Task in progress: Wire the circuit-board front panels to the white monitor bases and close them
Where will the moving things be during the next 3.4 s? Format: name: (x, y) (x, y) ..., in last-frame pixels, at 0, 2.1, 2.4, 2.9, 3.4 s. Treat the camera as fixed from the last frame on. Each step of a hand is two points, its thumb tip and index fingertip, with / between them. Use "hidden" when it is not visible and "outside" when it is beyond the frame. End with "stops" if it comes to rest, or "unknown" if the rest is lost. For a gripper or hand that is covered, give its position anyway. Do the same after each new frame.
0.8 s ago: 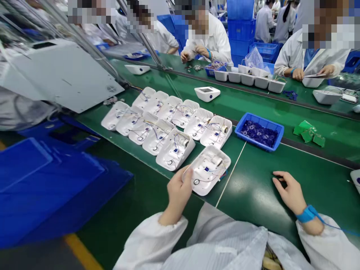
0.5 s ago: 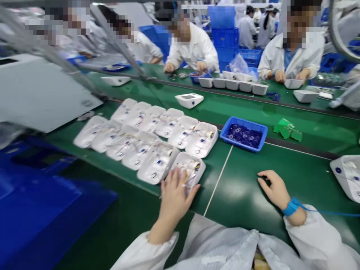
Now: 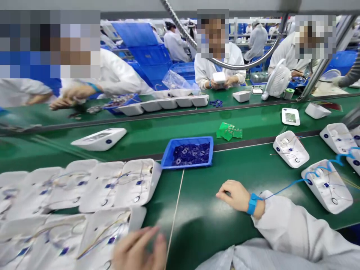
circuit-board front panel: (291, 116) (262, 118) (252, 127) (216, 175) (213, 172)
white monitor base with wires: (317, 111) (317, 111) (317, 111) (317, 111) (269, 116)
right hand: (216, 195)/(220, 199) (252, 122)/(255, 118) (263, 124)/(264, 121) (259, 136)/(258, 129) (274, 108)/(275, 117)

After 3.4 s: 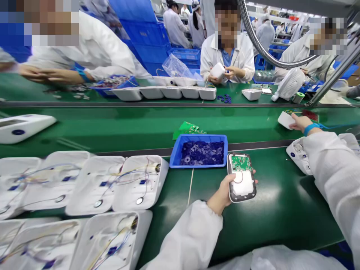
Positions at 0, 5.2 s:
circuit-board front panel: (241, 176) (243, 201)
white monitor base with wires: (287, 120) (276, 204)
left hand: (238, 177)/(252, 171) (250, 225)/(249, 187)
right hand: (291, 112)/(289, 121) (265, 201)/(262, 196)

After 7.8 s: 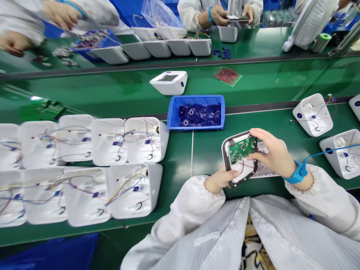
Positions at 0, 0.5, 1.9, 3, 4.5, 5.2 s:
circuit-board front panel: (240, 157) (240, 158) (245, 151) (245, 146) hidden (248, 140)
left hand: (238, 172)/(246, 156) (234, 168)/(246, 151) (239, 163)/(235, 156) (248, 173)/(243, 133) unknown
right hand: (247, 154)/(246, 132) (250, 156)/(250, 128) (252, 160)/(250, 150) (263, 135)/(266, 129) (252, 140)/(255, 147) (252, 150)/(257, 148)

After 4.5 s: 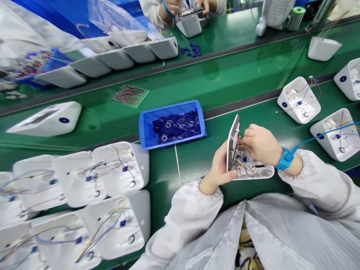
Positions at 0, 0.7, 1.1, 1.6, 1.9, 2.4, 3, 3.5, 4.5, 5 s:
circuit-board front panel: hidden (231, 146) (237, 146) (239, 147) (238, 148) (241, 149) (258, 161) (255, 154) (241, 159) (249, 154)
white monitor base with wires: (253, 163) (253, 163) (253, 163) (253, 163) (253, 163) (253, 163) (253, 163) (257, 164) (240, 166) (248, 161)
right hand: (239, 143)/(244, 148) (239, 155)/(245, 150) (242, 161)/(240, 161) (245, 157)/(243, 160) (246, 159)/(244, 162) (248, 149)/(246, 149) (273, 136)/(268, 140) (273, 154)/(267, 163) (254, 160)/(248, 142) (249, 128)/(253, 135)

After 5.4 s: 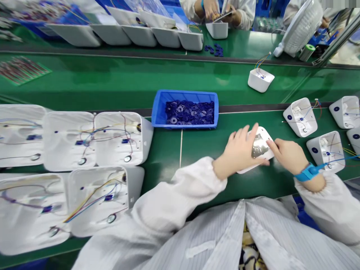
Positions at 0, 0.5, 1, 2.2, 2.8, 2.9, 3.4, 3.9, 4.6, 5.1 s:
circuit-board front panel: (256, 149) (255, 155) (255, 156) (257, 159) (252, 157) (250, 157) (252, 169) (247, 168) (256, 166) (256, 167)
white monitor base with wires: (256, 156) (253, 161) (252, 162) (257, 167) (254, 164) (252, 164) (249, 166) (245, 165) (254, 158) (253, 159)
left hand: (266, 158)/(255, 125) (263, 177)/(253, 143) (264, 181)/(256, 144) (256, 173)/(252, 144) (248, 170)/(245, 138) (243, 166)/(241, 138) (244, 173)/(252, 164) (239, 167)/(245, 158) (240, 170)/(246, 159) (243, 172)/(246, 158)
right hand: (267, 142)/(275, 152) (245, 175)/(235, 149) (245, 173)/(236, 149) (240, 162)/(232, 136) (234, 145)/(232, 129) (226, 134)/(225, 122) unknown

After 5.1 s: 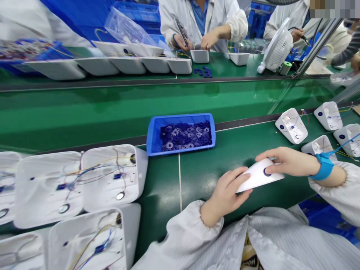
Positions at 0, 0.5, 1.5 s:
left hand: (249, 189)/(250, 175) (255, 193)/(249, 174) (235, 167)/(237, 159)

